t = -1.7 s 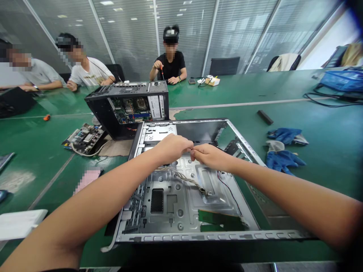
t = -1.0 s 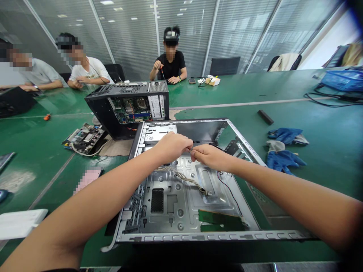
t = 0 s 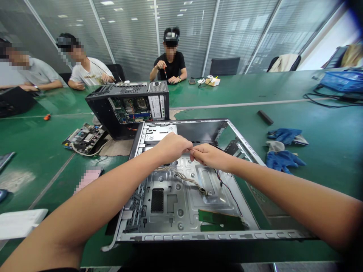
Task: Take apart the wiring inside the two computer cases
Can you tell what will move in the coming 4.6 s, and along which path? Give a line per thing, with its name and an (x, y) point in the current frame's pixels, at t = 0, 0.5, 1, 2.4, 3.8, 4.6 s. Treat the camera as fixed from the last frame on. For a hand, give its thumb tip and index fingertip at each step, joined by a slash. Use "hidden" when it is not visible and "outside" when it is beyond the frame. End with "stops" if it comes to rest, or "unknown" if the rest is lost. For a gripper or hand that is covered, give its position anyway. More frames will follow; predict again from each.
left hand: (185, 149)/(184, 154) (185, 149)/(186, 150) (183, 148)/(185, 151) (181, 149)/(183, 153) (182, 144)/(183, 147) (178, 146)/(184, 148)

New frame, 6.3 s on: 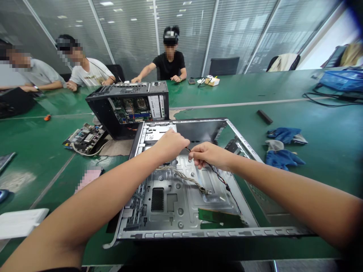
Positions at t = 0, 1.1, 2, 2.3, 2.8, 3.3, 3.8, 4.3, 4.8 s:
right hand: (189, 156)/(191, 160) (186, 156)/(192, 158) (181, 156)/(191, 156) (183, 151)/(187, 155) (184, 157)/(188, 157) (186, 160)/(188, 157) (184, 160)/(189, 157) (184, 160)/(190, 156) (183, 156)/(188, 155)

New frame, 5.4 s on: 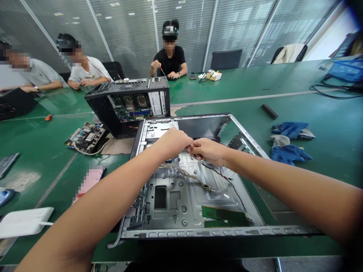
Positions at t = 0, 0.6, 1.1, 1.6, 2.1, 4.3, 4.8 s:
thin red and black wire with connector: (222, 175) (223, 176) (222, 174) (223, 175) (226, 176) (225, 175) (231, 185)
left hand: (183, 145)/(183, 149) (184, 145)/(183, 148) (183, 145)/(184, 147) (186, 144)/(186, 146) (187, 132)/(184, 133) (183, 135)/(181, 137) (183, 136)/(180, 138)
right hand: (183, 153)/(192, 153) (187, 154)/(192, 152) (188, 155)/(191, 155) (187, 154)/(195, 152) (207, 149)/(213, 152) (214, 143)/(217, 142) (228, 181)/(225, 177)

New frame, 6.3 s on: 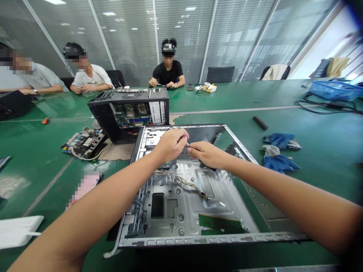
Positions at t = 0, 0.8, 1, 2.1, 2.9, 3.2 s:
left hand: (185, 138)/(187, 142) (190, 146)/(188, 146) (186, 147)/(188, 147) (187, 148)/(186, 152) stops

